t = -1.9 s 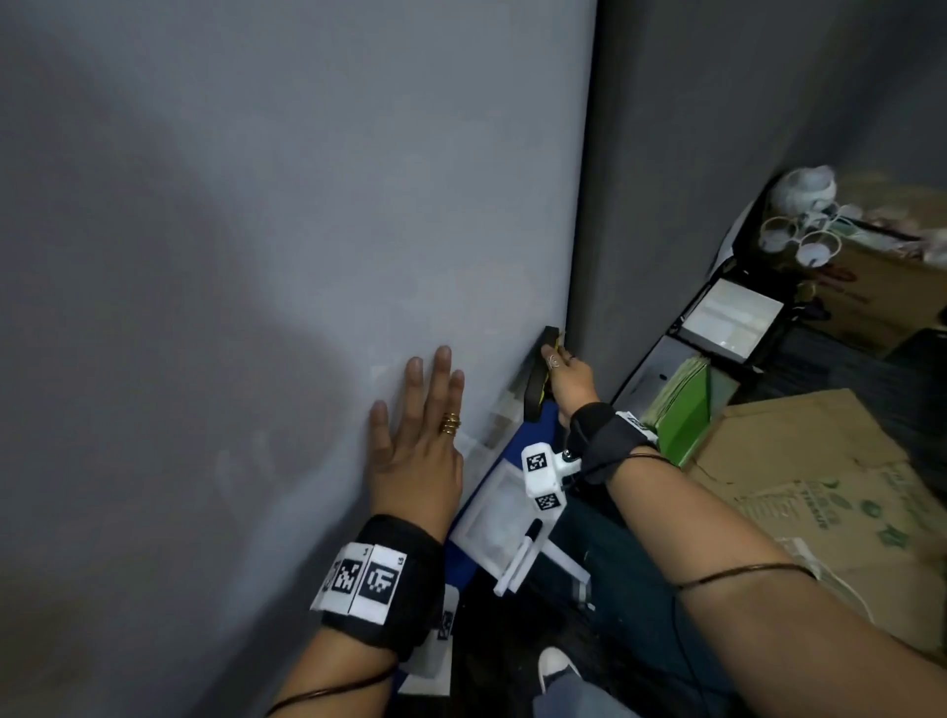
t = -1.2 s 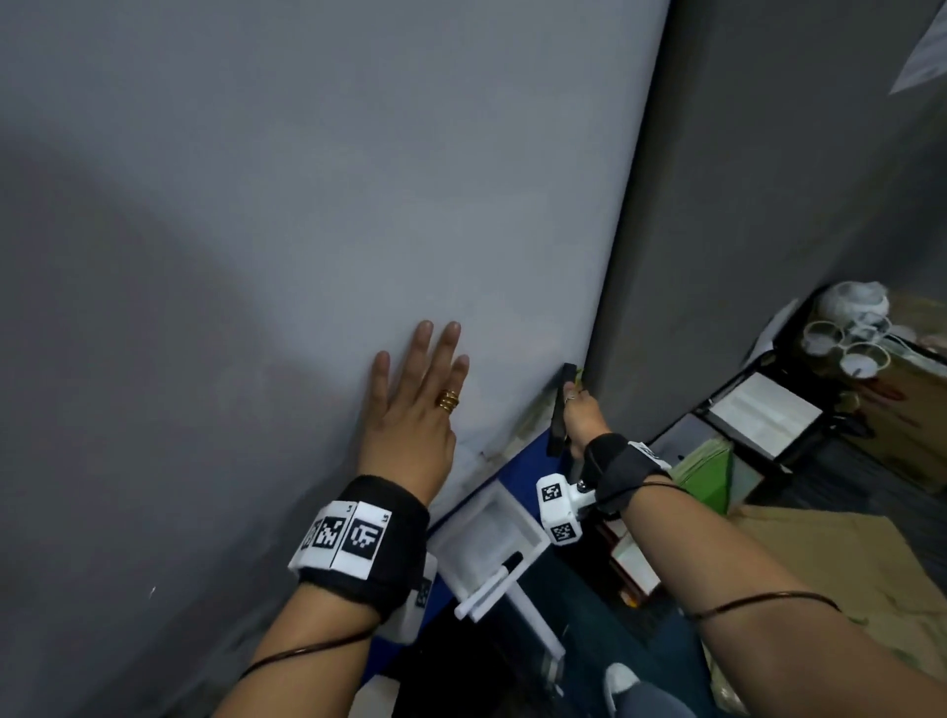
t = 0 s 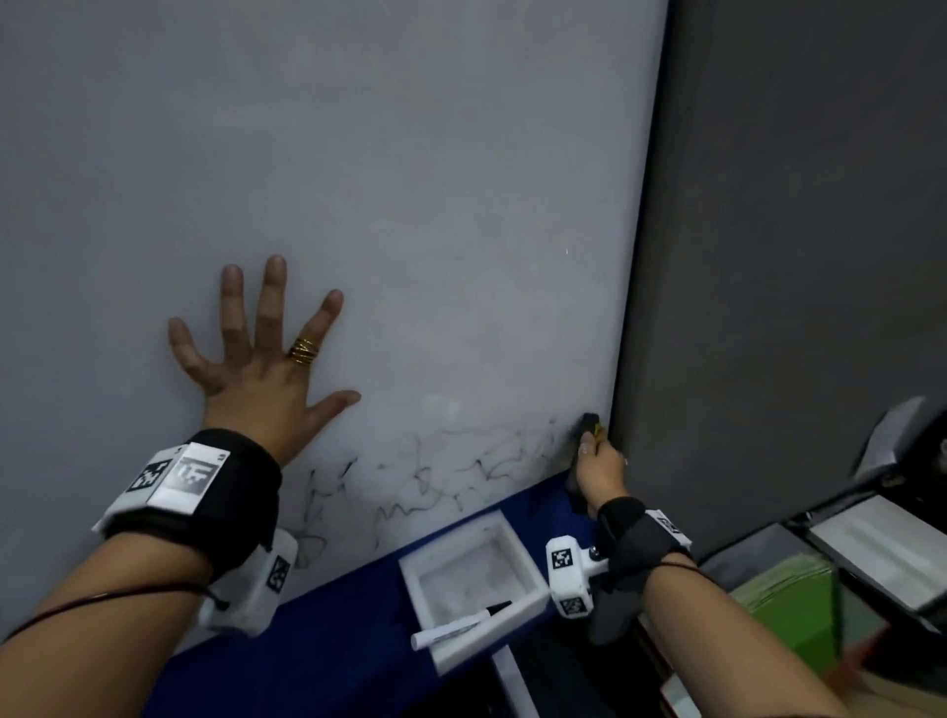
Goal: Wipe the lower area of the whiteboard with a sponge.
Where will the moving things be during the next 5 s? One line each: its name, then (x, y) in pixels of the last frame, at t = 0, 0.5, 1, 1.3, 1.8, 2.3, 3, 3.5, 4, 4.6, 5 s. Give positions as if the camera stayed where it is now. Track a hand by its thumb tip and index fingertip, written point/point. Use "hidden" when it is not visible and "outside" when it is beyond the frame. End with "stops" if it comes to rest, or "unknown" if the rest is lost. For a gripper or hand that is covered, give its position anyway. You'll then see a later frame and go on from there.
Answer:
yellow and black sponge: (584, 452) (588, 484) (551, 481) (578, 479) (490, 512) (484, 513) (482, 498) (409, 481) (416, 474) (414, 473) (455, 477)
right hand: (588, 435)/(596, 432) (594, 456)/(593, 466) (555, 454)/(546, 460) (581, 455)/(566, 466) (499, 480)/(490, 484) (490, 477)/(475, 488) (494, 460)/(477, 468) (377, 497)/(402, 461) (398, 491)/(368, 479) (405, 475)/(383, 459) (444, 501)/(463, 455)

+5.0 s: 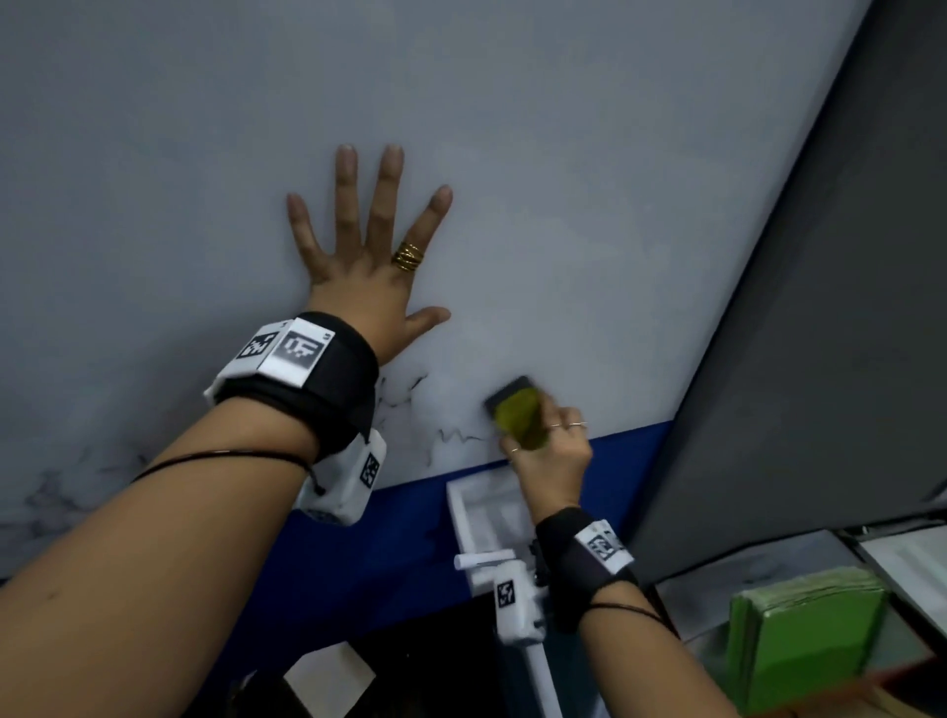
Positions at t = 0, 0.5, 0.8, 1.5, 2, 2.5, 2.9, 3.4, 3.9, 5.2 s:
yellow and black sponge: (519, 416) (499, 417) (466, 422) (565, 479) (531, 446) (516, 451) (451, 465) (546, 438) (511, 473) (549, 455)
left hand: (448, 312)/(443, 183) (450, 314)/(443, 184) (446, 315)/(444, 180) (530, 567)/(519, 461) (492, 449)/(528, 410) (506, 469)/(501, 448) (437, 465)/(413, 444) (539, 447)/(536, 426) (522, 508)/(511, 456) (564, 491)/(536, 462)
right hand: (505, 437)/(531, 396) (469, 422)/(507, 411) (442, 427)/(473, 413) (560, 450)/(559, 462) (586, 228)/(583, 136) (490, 258)/(471, 188) (479, 247)/(465, 178) stops

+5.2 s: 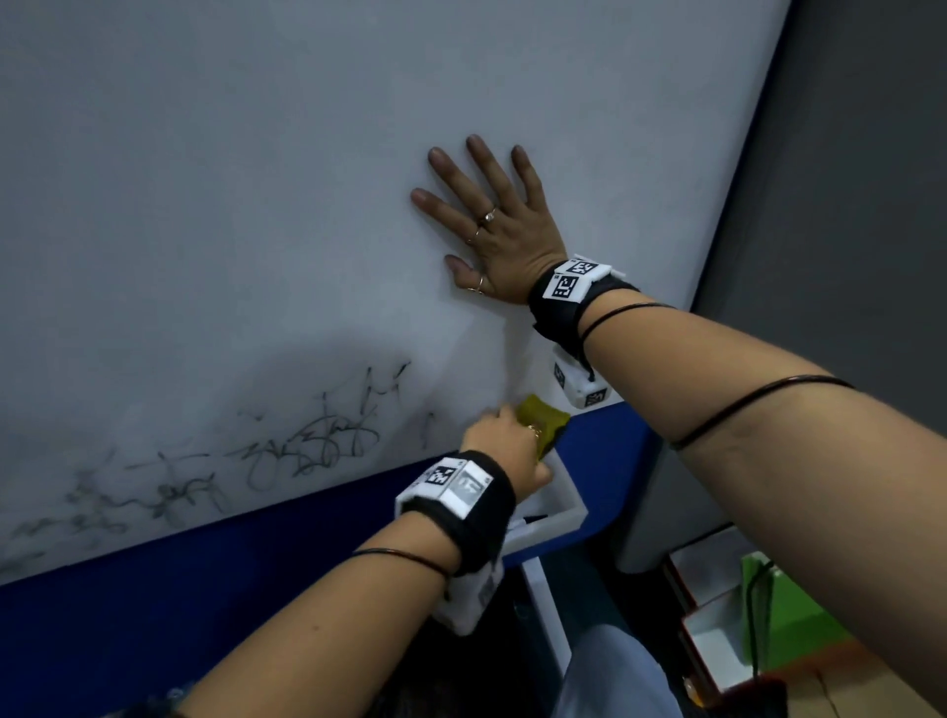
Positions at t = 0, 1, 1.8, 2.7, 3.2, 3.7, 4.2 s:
yellow and black sponge: (531, 428) (488, 446) (385, 453) (412, 416) (344, 375) (288, 396) (258, 440)
left hand: (545, 460)/(521, 436) (505, 460)/(474, 453) (361, 475)/(387, 460) (399, 436)/(438, 409) (326, 399)/(362, 358) (274, 410)/(302, 384) (246, 444)/(277, 431)
right hand: (441, 236)/(419, 171) (442, 239)/(420, 173) (443, 237)/(420, 173) (445, 239)/(423, 174) (375, 234)/(355, 176) (194, 249)/(123, 193) (194, 250)/(128, 189)

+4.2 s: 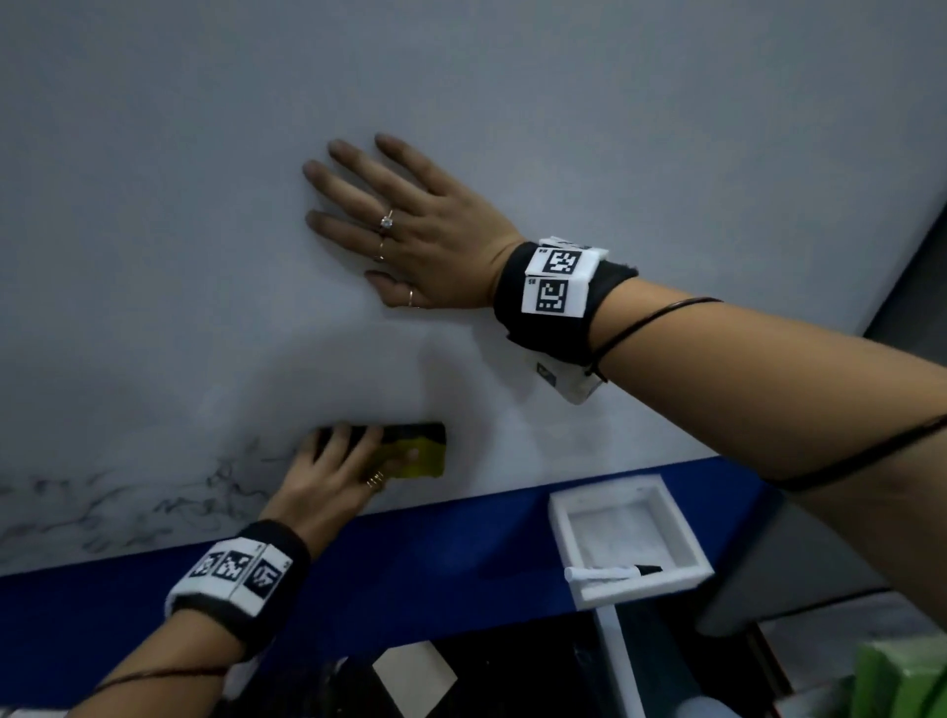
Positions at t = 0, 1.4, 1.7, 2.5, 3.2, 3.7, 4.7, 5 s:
yellow and black sponge: (385, 452) (346, 481) (225, 516) (230, 515) (141, 563) (354, 516) (81, 547) (209, 515)
left hand: (376, 455)/(401, 444) (369, 535)/(319, 482) (287, 525)/(235, 520) (274, 553)/(204, 511) (108, 588)/(173, 537) (328, 548)/(334, 556) (127, 573)/(59, 551) (244, 539)/(199, 510)
right hand: (373, 261)/(324, 198) (304, 363)/(252, 328) (299, 364)/(246, 329) (281, 365)/(236, 332) (283, 363)/(232, 332) (285, 368)/(237, 341) (124, 391)/(47, 358) (107, 397)/(38, 359)

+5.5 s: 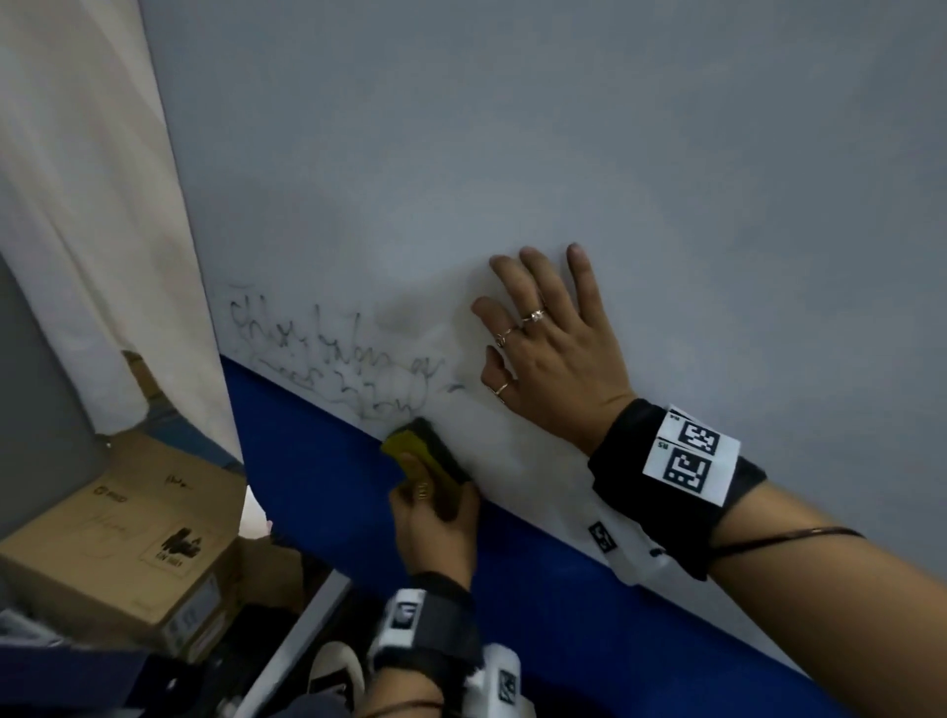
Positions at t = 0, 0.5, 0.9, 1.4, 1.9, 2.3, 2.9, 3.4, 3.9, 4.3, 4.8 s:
yellow and black sponge: (426, 463) (401, 455) (389, 445) (425, 399) (332, 369) (373, 360) (311, 356) (311, 399) (289, 375) (235, 334) (245, 362)
left hand: (465, 484)/(435, 476) (440, 470)/(408, 470) (408, 462)/(381, 454) (437, 436)/(413, 399) (360, 401)/(321, 377) (390, 389)/(361, 361) (345, 373)/(317, 366) (336, 399)/(326, 406) (304, 366)/(286, 369) (253, 328)/(241, 333) (251, 349)/(240, 361)
right hand: (505, 340)/(501, 302) (460, 341)/(470, 298) (460, 336)/(465, 298) (533, 320)/(502, 317) (497, 348)/(485, 337) (435, 301)/(416, 252) (458, 301)/(405, 238) (434, 305)/(415, 261) (388, 299)/(370, 240) (362, 292)/(349, 240) (363, 292)/(347, 241)

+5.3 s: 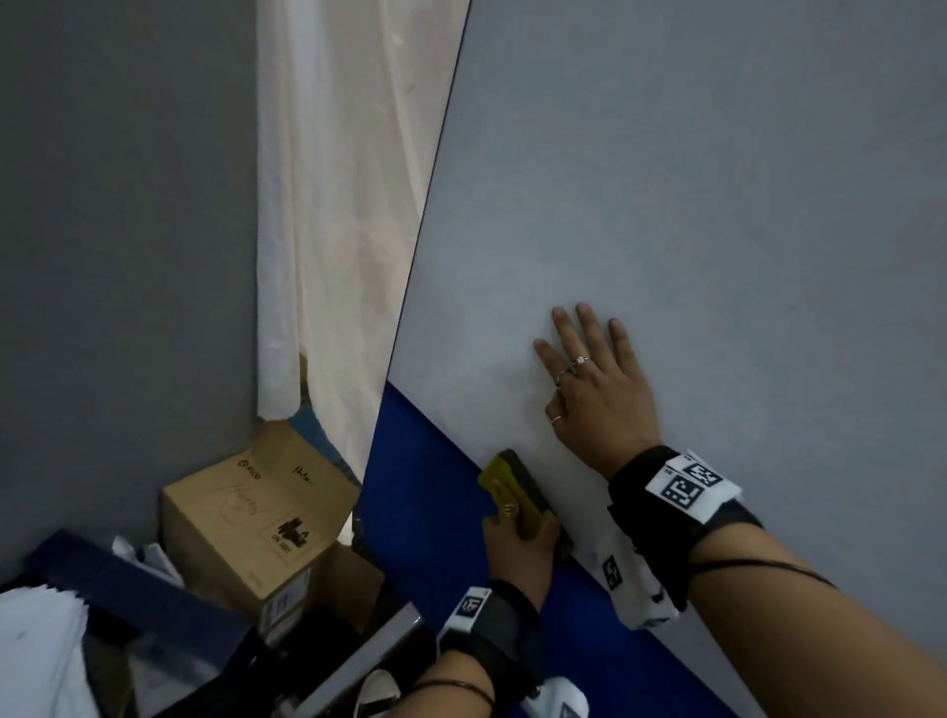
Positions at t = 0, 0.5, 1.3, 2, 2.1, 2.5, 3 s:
yellow and black sponge: (519, 499) (412, 380) (713, 391) (819, 422) (628, 345) (686, 429) (806, 511)
left hand: (546, 515)/(528, 511) (420, 364)/(410, 379) (703, 451)/(673, 351) (779, 463)/(785, 375) (660, 391)/(602, 352) (718, 479)/(659, 412) (832, 576)/(802, 468)
right hand: (562, 406)/(549, 345) (645, 464)/(613, 420) outside outside outside outside outside

